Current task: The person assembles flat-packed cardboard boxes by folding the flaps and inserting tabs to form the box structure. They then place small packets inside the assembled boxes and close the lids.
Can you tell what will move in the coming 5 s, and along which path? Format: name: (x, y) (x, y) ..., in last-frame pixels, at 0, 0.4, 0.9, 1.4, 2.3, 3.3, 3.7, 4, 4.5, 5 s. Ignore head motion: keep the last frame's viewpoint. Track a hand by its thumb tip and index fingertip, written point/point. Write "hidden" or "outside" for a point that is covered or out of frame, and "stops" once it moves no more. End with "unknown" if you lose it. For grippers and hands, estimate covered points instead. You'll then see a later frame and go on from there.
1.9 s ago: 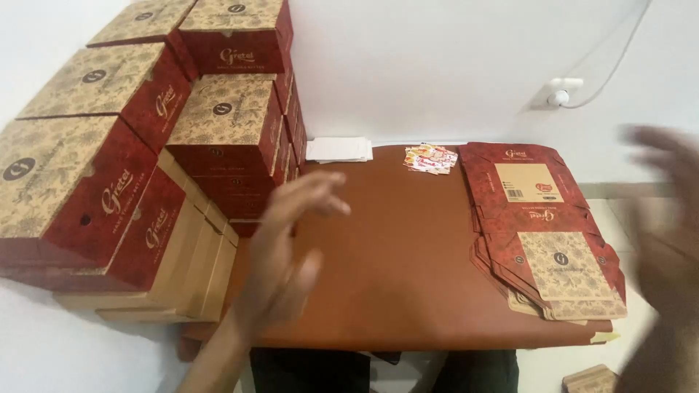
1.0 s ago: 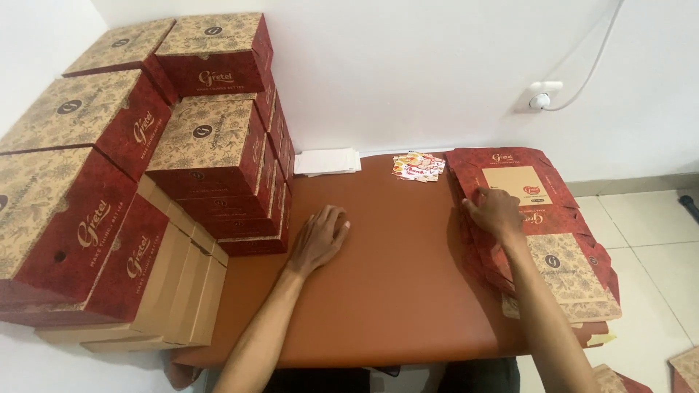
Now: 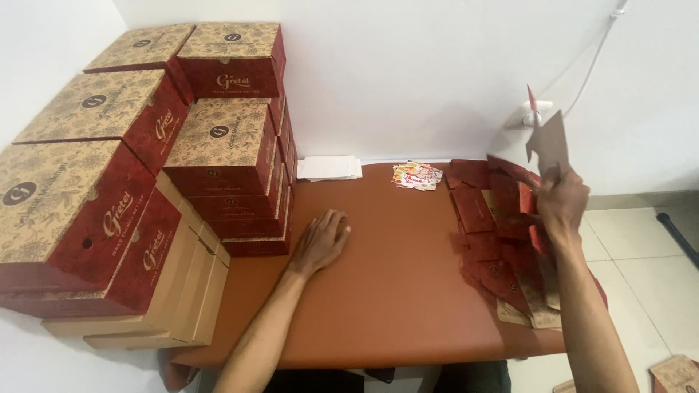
red and tan cardboard box blank: (546, 186) (481, 207) (420, 186) (392, 212) (389, 226) (382, 222) stops
left hand: (348, 229)/(345, 219) (346, 231)/(347, 220) (341, 223)/(346, 210) (341, 226)/(332, 193) (353, 232)/(343, 216) (363, 244)/(367, 235) (362, 244)/(367, 234) (363, 239)/(370, 210) (351, 235)/(346, 226) (351, 236)/(345, 233)
right hand: (557, 163)/(549, 182) (482, 198)/(484, 221) (475, 167)/(459, 191) (427, 187)/(430, 187) (431, 201)/(430, 197) (391, 228)/(394, 221) (402, 217)/(398, 215) (401, 220)/(399, 216) (397, 229)/(398, 218) (391, 243)/(396, 216)

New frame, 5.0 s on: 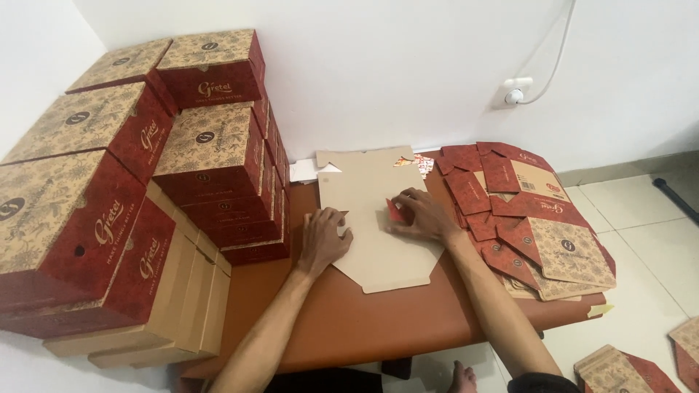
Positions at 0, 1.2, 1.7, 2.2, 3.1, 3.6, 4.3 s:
left hand: (349, 232)/(343, 229) (337, 233)/(342, 227) (358, 230)/(361, 213) (372, 268)/(375, 245) (345, 260)/(346, 247) (377, 292)/(358, 262) (383, 276)/(362, 259)
right hand: (390, 233)/(392, 206) (412, 253)/(393, 232) (410, 248)/(397, 230) (405, 251)/(397, 232) (396, 246)/(399, 234) (403, 240)/(397, 233) (402, 272)/(395, 235)

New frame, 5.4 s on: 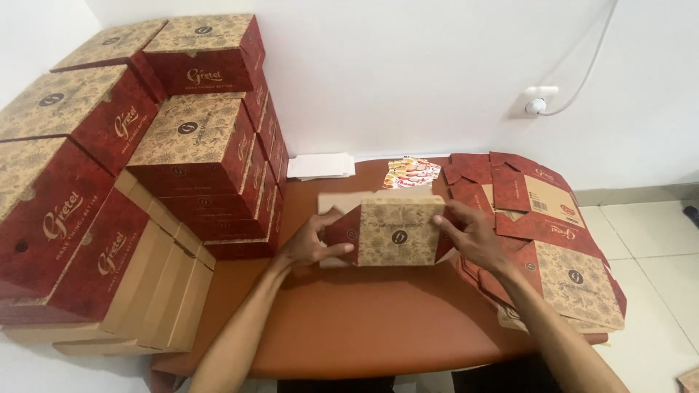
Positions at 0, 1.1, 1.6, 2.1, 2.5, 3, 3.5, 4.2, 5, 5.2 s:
red and tan cardboard box blank: (391, 229) (370, 234) (373, 234) (374, 235) (373, 226) (376, 227) (378, 237) (362, 251) (366, 262) (368, 261)
left hand: (354, 246)/(357, 228) (346, 246)/(329, 213) (346, 244)/(329, 207) (346, 249)/(329, 210) (340, 234)/(330, 208) (337, 231)/(338, 214) (331, 261)/(346, 253) (356, 254)/(350, 242) (348, 229)/(362, 221) (345, 221)/(357, 214)
right hand: (434, 220)/(433, 224) (378, 220)/(394, 211) (393, 220)/(395, 187) (393, 215)/(390, 179) (393, 202)/(409, 165) (412, 194)/(409, 187) (391, 230)/(391, 229) (379, 256)/(383, 250) (392, 222)/(392, 193) (397, 211)/(413, 198)

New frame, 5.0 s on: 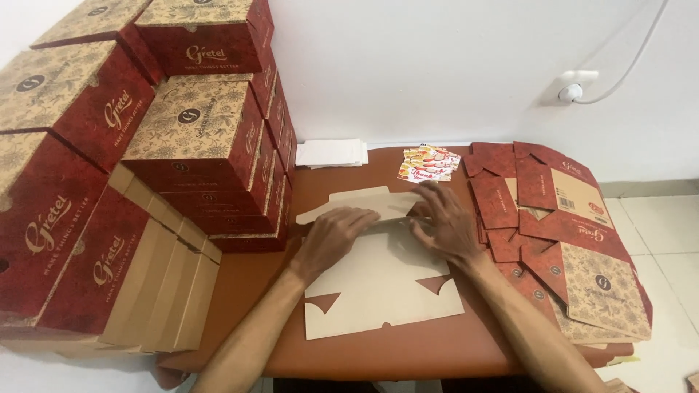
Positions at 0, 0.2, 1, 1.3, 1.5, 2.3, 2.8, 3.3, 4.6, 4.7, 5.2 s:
red and tan cardboard box blank: (380, 262) (381, 260) (380, 249) (384, 248) (384, 246) (381, 245) (381, 245) (382, 244) (405, 210) (403, 213) (390, 211)
left hand: (362, 226)/(377, 217) (358, 216)/(372, 209) (363, 214)/(376, 205) (386, 262)/(386, 235) (387, 262)/(388, 236) (335, 224)/(328, 228) (363, 237)/(362, 226) (368, 269)/(378, 240) (349, 227)/(364, 201) (349, 231)/(364, 204) (351, 241)/(361, 220)
right hand: (409, 220)/(411, 188) (415, 207)/(433, 194) (405, 214)/(416, 211) (419, 201)/(421, 209) (436, 204)/(428, 197) (391, 268)/(392, 242) (394, 256)/(392, 246) (406, 222)/(408, 206) (467, 197)/(478, 175) (462, 189)/(470, 167) (425, 195)/(447, 161)

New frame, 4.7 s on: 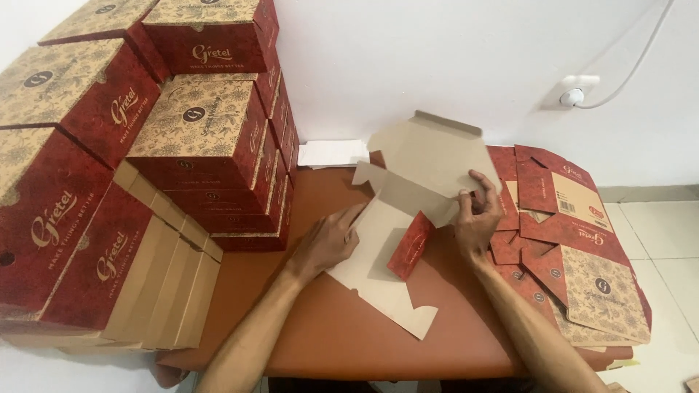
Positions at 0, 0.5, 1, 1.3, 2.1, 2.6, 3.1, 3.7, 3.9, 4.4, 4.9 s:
red and tan cardboard box blank: (404, 215) (392, 212) (379, 205) (381, 204) (381, 203) (381, 203) (380, 201) (378, 203) (376, 203) (376, 202) (374, 216)
left hand: (351, 232)/(366, 205) (352, 242)/(362, 221) (340, 219)/(339, 205) (348, 226)/(337, 205) (360, 217)/(351, 198) (356, 217)/(345, 214) (352, 215)/(341, 208) (375, 233)/(373, 220) (379, 259)/(384, 246) (397, 273)/(401, 244) (367, 296)/(392, 259)
right hand: (463, 192)/(471, 170) (426, 197)/(449, 164) (407, 224)/(415, 195) (430, 222)/(437, 192) (406, 238)/(396, 241) (412, 231)/(412, 232) (413, 238)/(408, 237) (406, 241)/(405, 235) (403, 248)/(406, 239) (426, 200)/(426, 203) (443, 187)/(447, 172)

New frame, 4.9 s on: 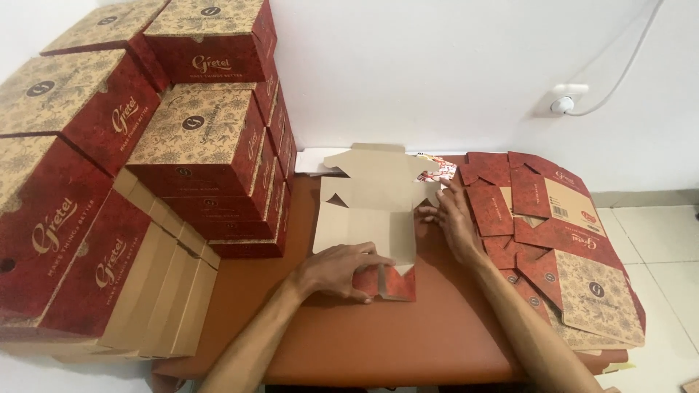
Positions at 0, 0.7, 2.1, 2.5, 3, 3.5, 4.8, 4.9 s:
red and tan cardboard box blank: (371, 222) (395, 221) (420, 201) (420, 206) (429, 211) (424, 212) (407, 210) (407, 209)
left hand: (365, 302)/(390, 264) (352, 297)/(380, 273) (367, 253)/(375, 249) (374, 241)/(380, 229) (378, 246)/(378, 230) (382, 250)/(380, 243) (372, 243)/(371, 237) (373, 243)/(373, 238)
right hand: (438, 193)/(442, 178) (443, 201)/(438, 185) (411, 225)/(405, 215) (403, 232)/(391, 227) (393, 241)/(389, 231) (390, 248)/(386, 235) (411, 237)/(412, 231) (409, 239)/(413, 233)

